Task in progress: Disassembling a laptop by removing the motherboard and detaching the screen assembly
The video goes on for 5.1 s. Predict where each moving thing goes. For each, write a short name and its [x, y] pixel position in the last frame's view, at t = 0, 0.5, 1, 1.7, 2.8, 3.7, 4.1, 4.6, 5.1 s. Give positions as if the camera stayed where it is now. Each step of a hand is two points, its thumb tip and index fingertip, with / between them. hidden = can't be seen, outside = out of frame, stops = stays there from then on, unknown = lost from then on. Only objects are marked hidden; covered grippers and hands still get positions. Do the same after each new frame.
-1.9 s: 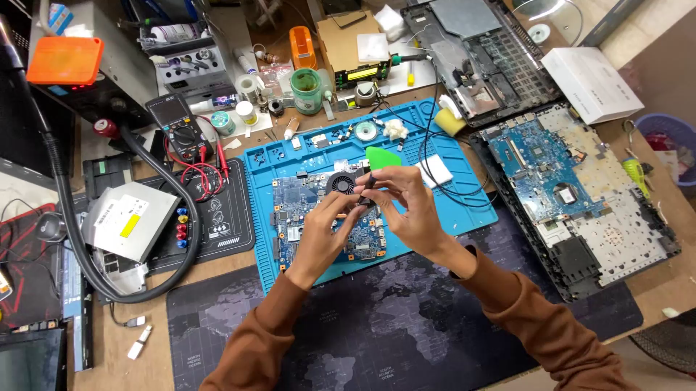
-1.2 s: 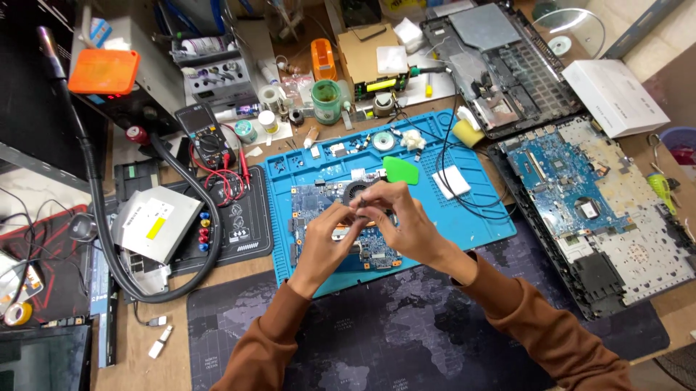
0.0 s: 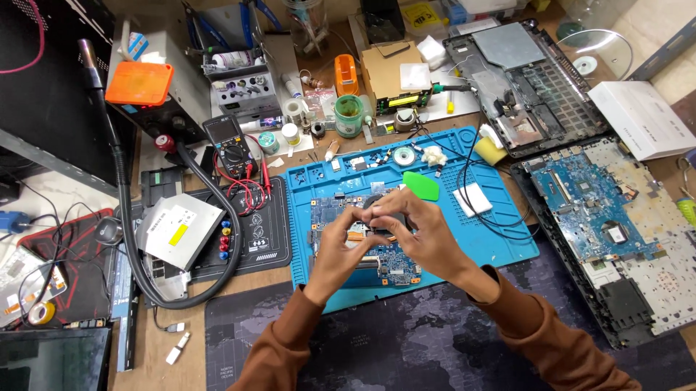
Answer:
small black cylindrical tool: [368, 213] hidden hidden [372, 211] [352, 196] [344, 188] [351, 192] hidden hidden
left hand: [385, 238]/[373, 225] [381, 229]/[383, 234] [383, 230]/[378, 233] [391, 238]/[381, 229] [365, 203]/[364, 198] [354, 201]/[351, 202] [357, 203]/[357, 207] [359, 202]/[362, 204] [354, 201]/[365, 198]
right hand: [376, 219]/[376, 215] [381, 220]/[385, 216] [378, 223]/[383, 218] [377, 218]/[379, 205] [355, 195]/[355, 183] [348, 188]/[342, 178] [351, 197]/[351, 183] [349, 198]/[357, 187] [350, 189]/[350, 177]

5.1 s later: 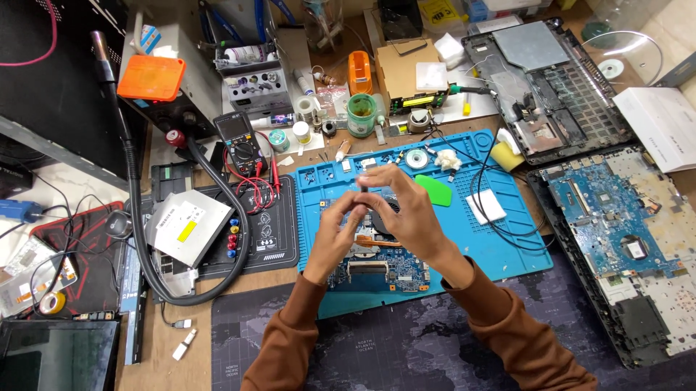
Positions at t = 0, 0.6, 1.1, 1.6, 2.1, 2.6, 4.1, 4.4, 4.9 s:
small black cylindrical tool: hidden hidden hidden [343, 223] [362, 222] [382, 222] [383, 226] [380, 227] [348, 191]
left hand: [364, 206]/[376, 203] [377, 215]/[371, 204] [361, 216]/[363, 210] [354, 235]/[356, 231] [356, 240]/[356, 242] [393, 237]/[390, 234] [389, 236]/[396, 240] [387, 236]/[395, 239] [357, 215]/[360, 209]
right hand: [361, 196]/[362, 184] [362, 197]/[364, 191] [350, 208]/[349, 194] [346, 228]/[342, 211] [346, 237]/[349, 223] [388, 231]/[389, 214] [392, 229]/[389, 222] [389, 230]/[386, 222] [351, 201]/[347, 174]

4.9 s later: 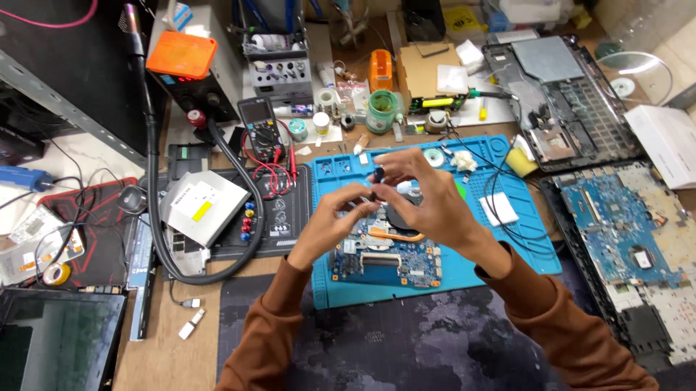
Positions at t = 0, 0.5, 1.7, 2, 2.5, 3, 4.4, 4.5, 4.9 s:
small black cylindrical tool: [376, 177] [268, 76] [237, 74] [241, 75] [248, 78] [255, 81] stops
left hand: [377, 205]/[380, 200] [248, 113]/[231, 89] [228, 112]/[236, 99] [226, 111]/[234, 99] [252, 112]/[257, 97] [381, 189]/[383, 176] [358, 200]/[365, 197] [361, 201]/[364, 199] [362, 196]/[362, 202]
right hand: [378, 188]/[377, 160] [274, 87]/[270, 73] [239, 78]/[243, 71] [252, 72]/[247, 74] [316, 142]/[313, 131] [412, 170]/[410, 164] [410, 190]/[409, 182] stops

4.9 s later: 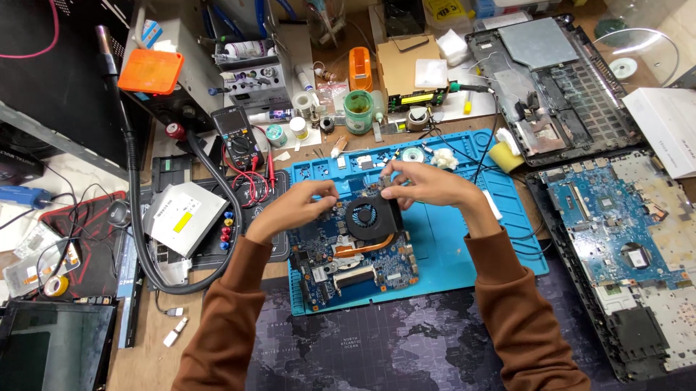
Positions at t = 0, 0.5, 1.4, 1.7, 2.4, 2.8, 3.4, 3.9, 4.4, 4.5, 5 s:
blue laptop motherboard with black fan: [351, 245] [347, 215] [358, 234] [361, 232] [370, 234] stops
left hand: [335, 200]/[335, 206] [318, 188]/[322, 190] [345, 226]/[345, 186] [354, 227]/[354, 184] [367, 228]/[366, 184] [367, 228]/[366, 185] [365, 227]/[364, 184] [371, 229]/[370, 185] stops
right hand: [383, 193]/[383, 183] [376, 165]/[376, 141] [381, 204]/[373, 195] [371, 193]/[363, 183] [384, 194]/[378, 187] [384, 192]/[376, 186] [379, 191]/[372, 185] [385, 188]/[379, 185] [398, 190]/[383, 188] [401, 197]/[384, 187] [398, 206]/[382, 188]

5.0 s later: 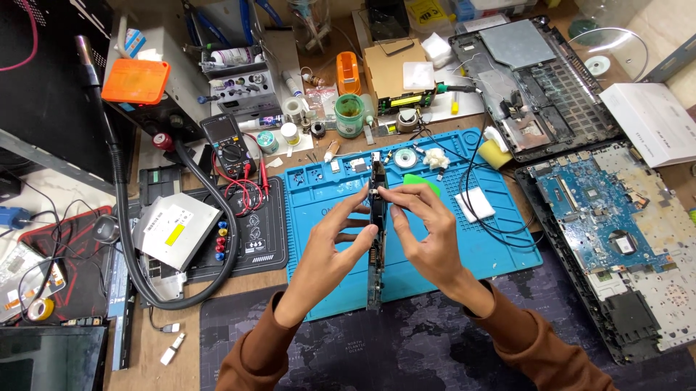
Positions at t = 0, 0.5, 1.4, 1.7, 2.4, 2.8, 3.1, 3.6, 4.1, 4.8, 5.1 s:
blue laptop motherboard with black fan: [376, 232] [379, 232] [359, 237] [368, 235] [421, 212] [380, 250] [373, 264] [337, 271] [355, 248] [339, 250] [341, 249]
left hand: [375, 227]/[370, 184] [381, 228]/[377, 182] [344, 223]/[337, 188] [342, 208]/[346, 178] [357, 166]/[360, 169] [326, 212]/[322, 209] [320, 222]/[317, 221] [368, 242]/[371, 245] [295, 231]/[317, 235] [292, 244]/[291, 241] [303, 246]/[294, 247]
right hand: [397, 206]/[380, 189] [406, 202]/[383, 187] [334, 339]/[346, 253] [363, 300]/[375, 268] [483, 204]/[485, 197] [433, 211]/[429, 208] [423, 218]/[419, 201] [386, 215]/[378, 206] [396, 184]/[398, 185] [375, 199]/[374, 195] [375, 205]/[372, 195]

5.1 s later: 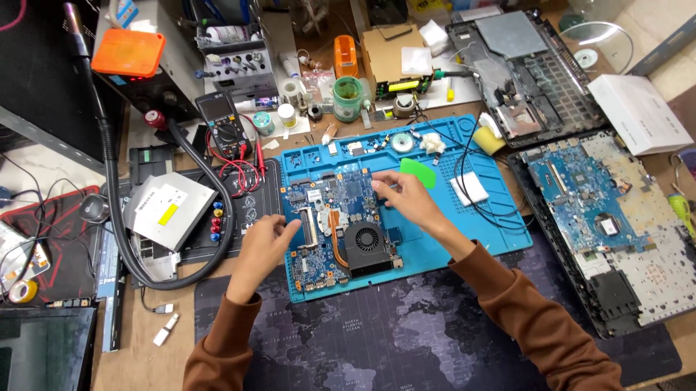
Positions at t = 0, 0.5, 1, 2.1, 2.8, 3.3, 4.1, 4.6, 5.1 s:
blue laptop motherboard with black fan: [339, 229] [337, 228] [337, 228] [337, 228] [337, 228] [341, 225] [333, 192] stops
tiny metal bracket: hidden hidden hidden [382, 194] [393, 208] [396, 214] [408, 170] [399, 173] [397, 182]
left hand: [301, 226]/[291, 228] [319, 211]/[312, 209] [350, 186]/[352, 183] [369, 185]/[368, 169] [395, 208]/[392, 196] [378, 273]/[381, 225] [390, 213]/[367, 176] [391, 214]/[366, 181] [394, 218]/[370, 188]
right hand: [374, 185]/[371, 176] [390, 151]/[385, 143] [394, 135]/[385, 128] [390, 197]/[385, 196] [397, 207]/[393, 208] [398, 215]/[398, 214] [414, 166]/[410, 161] [403, 173]/[397, 165] [403, 175]/[400, 167]

